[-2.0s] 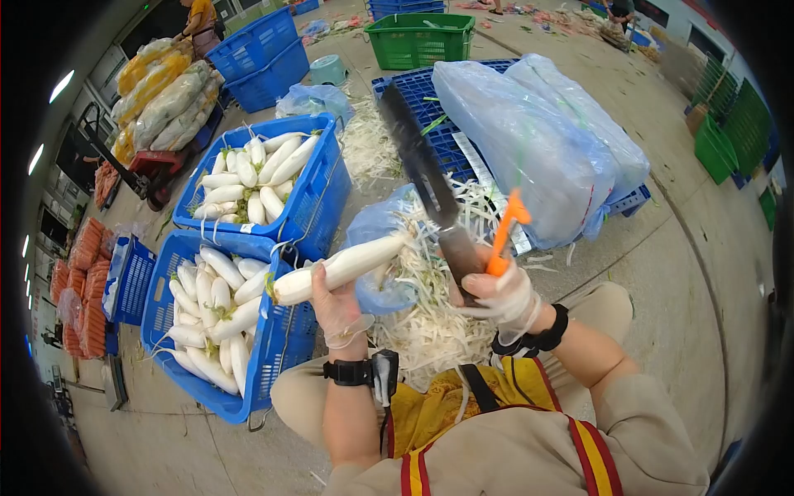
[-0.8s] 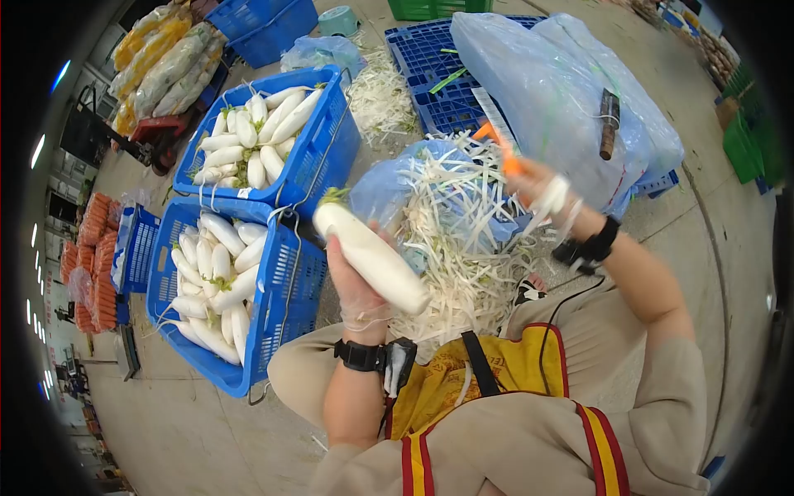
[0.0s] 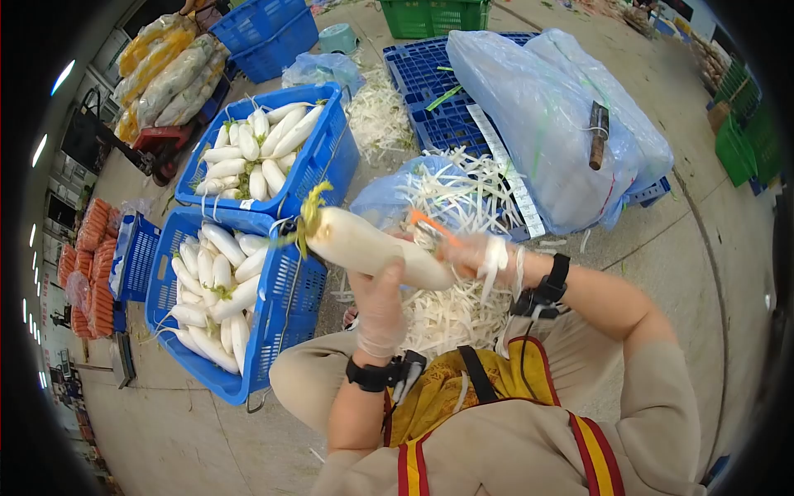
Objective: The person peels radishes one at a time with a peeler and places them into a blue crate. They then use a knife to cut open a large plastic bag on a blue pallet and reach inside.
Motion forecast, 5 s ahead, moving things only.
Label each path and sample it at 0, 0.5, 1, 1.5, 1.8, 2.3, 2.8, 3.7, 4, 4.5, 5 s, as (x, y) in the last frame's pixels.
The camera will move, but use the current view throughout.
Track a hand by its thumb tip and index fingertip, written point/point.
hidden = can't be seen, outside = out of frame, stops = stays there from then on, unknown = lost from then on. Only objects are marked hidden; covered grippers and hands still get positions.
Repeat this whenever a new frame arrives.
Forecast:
orange peeler: (437, 231) (431, 222) (475, 158) (449, 203) (422, 218) (445, 245) (439, 196) (404, 248) (410, 250) (427, 228) (441, 245)
white radish: (376, 249) (413, 278) (376, 264) (336, 261) (332, 273) (337, 264) (238, 257) stops
white radish: hidden hidden hidden hidden hidden hidden hidden hidden (385, 251) (406, 225) (410, 243)
left hand: (402, 256)/(373, 224) (440, 273)/(425, 243) (374, 249)/(384, 235) (355, 253)/(342, 225) (374, 267)/(337, 227) (309, 252)/(321, 242) (340, 216)/(336, 206) (396, 246)/(397, 238) (387, 258)/(378, 263) (420, 241)/(400, 235) (400, 238)/(404, 248)
right hand: (441, 241)/(442, 256) (460, 231)/(460, 222) (482, 188)/(484, 190) (454, 228)/(453, 230) (443, 249)/(441, 255) (455, 262)/(466, 270) (445, 216)/(447, 216) (398, 261)/(400, 268) (403, 265)/(402, 267) (416, 226)/(411, 233) (427, 268)/(433, 266)

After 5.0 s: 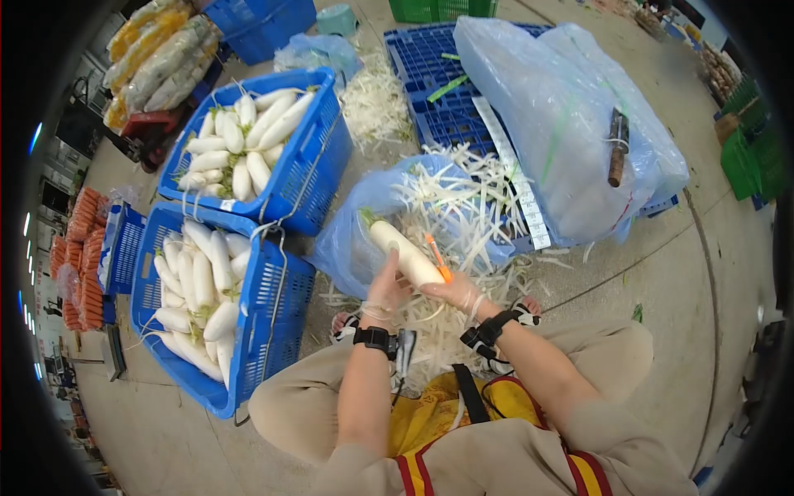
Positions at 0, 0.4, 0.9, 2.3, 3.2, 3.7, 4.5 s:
orange peeler: (439, 259) (423, 231) (412, 372) (428, 215) (415, 266) (413, 349) (414, 302)
white radish: (406, 255) (355, 282) (387, 313) (410, 312) (403, 303) (387, 294) (396, 303)
left hand: (395, 250)/(399, 258) (321, 253)/(361, 250) (357, 272)/(400, 274) (388, 267)/(425, 272) (373, 264)/(411, 261) (362, 266)/(398, 264) (375, 263)/(412, 259)
right hand: (424, 286)/(429, 280) (445, 253)/(444, 241) (455, 361)/(441, 352) (448, 232)/(450, 227) (445, 276)/(440, 273) (442, 327)/(437, 315) (451, 305)/(444, 295)

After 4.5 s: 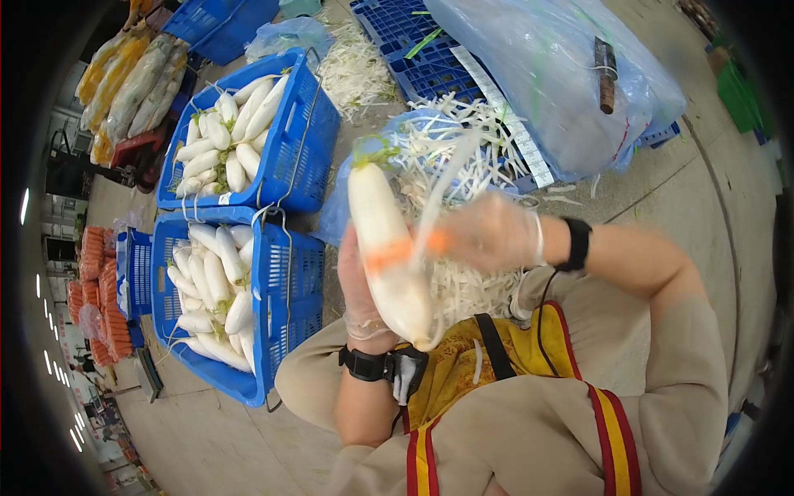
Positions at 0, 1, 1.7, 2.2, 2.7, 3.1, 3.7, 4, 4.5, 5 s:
orange peeler: (407, 250) (417, 295) (406, 165) (409, 164) (402, 263) (410, 180) (412, 285) (414, 147) (406, 188) (419, 280)
white radish: (390, 254) (374, 255) (403, 264) (405, 260) (386, 255) (397, 261) (381, 255) (403, 259) (394, 265) (394, 256)
left hand: (362, 218)/(398, 207) (336, 223)/(374, 212) (365, 224)/(407, 218) (372, 218)/(410, 214) (345, 223)/(387, 213) (357, 222)/(399, 213) (349, 224)/(385, 211) (368, 223)/(409, 212) (356, 226)/(399, 213) (360, 235)/(397, 213)
right hand: (445, 248)/(437, 239) (449, 281)/(443, 272) (431, 192)/(435, 185) (436, 183)/(433, 169) (439, 256)/(436, 246) (437, 210)/(432, 202) (441, 262)/(426, 251) (443, 162)/(447, 159) (438, 203)/(439, 196) (453, 265)/(446, 259)

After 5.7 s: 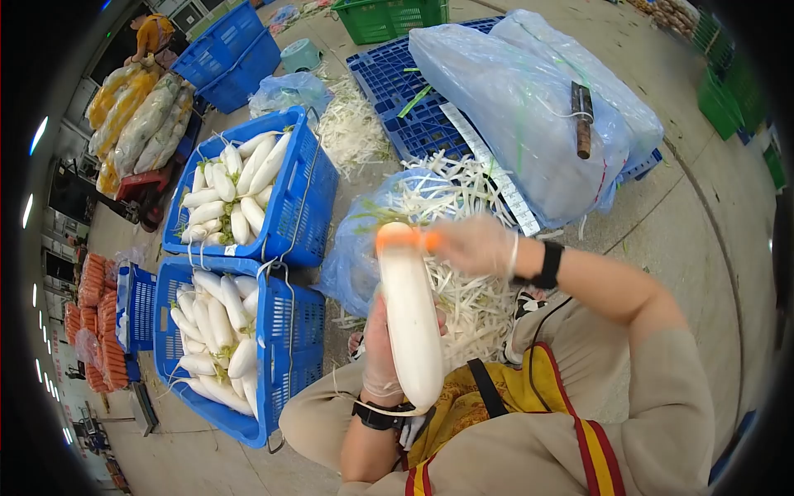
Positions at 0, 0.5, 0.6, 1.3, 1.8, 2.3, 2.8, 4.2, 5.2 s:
orange peeler: (412, 239) (413, 255) (411, 242) (412, 237) (438, 188) (441, 188) (413, 232) (438, 206) (438, 237)
white radish: (411, 316) (423, 313) (419, 312) (419, 297) (426, 309) (388, 309) (404, 321) (241, 192) (241, 192)
left hand: (383, 289)/(423, 283) (422, 312)/(421, 284) (420, 307)/(416, 279) (439, 306)/(410, 267) (405, 299)/(434, 286) (362, 289)/(404, 275) (389, 295)/(429, 290) (331, 233)/(333, 228) (375, 265)/(369, 268)
right hand: (435, 247)/(436, 241) (442, 257)/(445, 248) (442, 249)/(452, 246) (437, 259)/(450, 253) (456, 199)/(463, 197) (462, 199)/(461, 194) (443, 245)/(438, 239) (456, 220)/(459, 215) (449, 248)/(446, 242)

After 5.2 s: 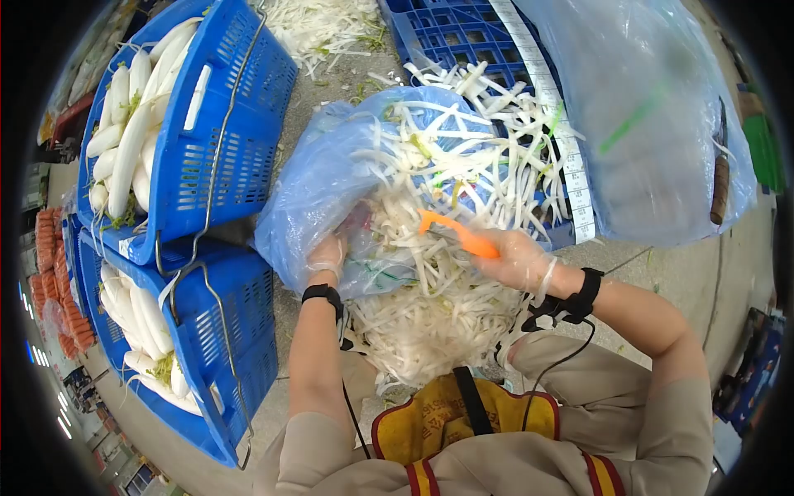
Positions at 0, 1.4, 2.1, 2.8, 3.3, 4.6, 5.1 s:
orange peeler: (459, 233) (545, 327) hidden outside (447, 405) (442, 472) outside
thick white radish: hidden (464, 399) hidden outside outside outside outside
left hand: (342, 228)/(333, 226) (459, 429)/(472, 377) unknown
right hand: (477, 263)/(471, 242) (523, 400)/(504, 365) unknown

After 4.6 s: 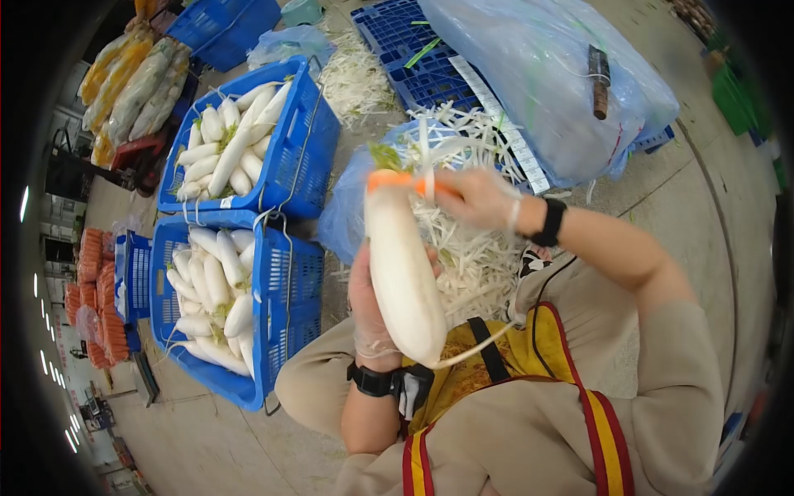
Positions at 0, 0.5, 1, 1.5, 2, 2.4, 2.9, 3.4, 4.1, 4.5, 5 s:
orange peeler: (409, 184) (404, 272) (409, 302) (422, 159) (394, 224) (405, 207) (399, 193) (396, 170) (412, 319) (414, 310) (423, 311)
thick white radish: (404, 273) (381, 263) (374, 266) (397, 265) (388, 267) (400, 270) (400, 271) (406, 273) (367, 267) (370, 269) (380, 273)
left hand: (365, 240)/(406, 227) (340, 240)/(380, 223) (339, 245)/(379, 229) (363, 241)/(404, 229) (349, 245)/(390, 232) (361, 247)/(397, 236) (354, 246)/(402, 232) (370, 245)/(412, 236) (334, 245)/(374, 229) (333, 244)/(374, 229) (341, 241)/(391, 229)
right hand: (431, 196)/(421, 189) (438, 268)/(431, 259) (443, 291)/(434, 287) (442, 178)/(437, 172) (422, 252)/(415, 243) (423, 221)/(428, 215) (422, 215)/(417, 214) (424, 189)/(418, 177) (440, 309)/(436, 295) (437, 285)/(434, 280) (443, 276)/(438, 272)

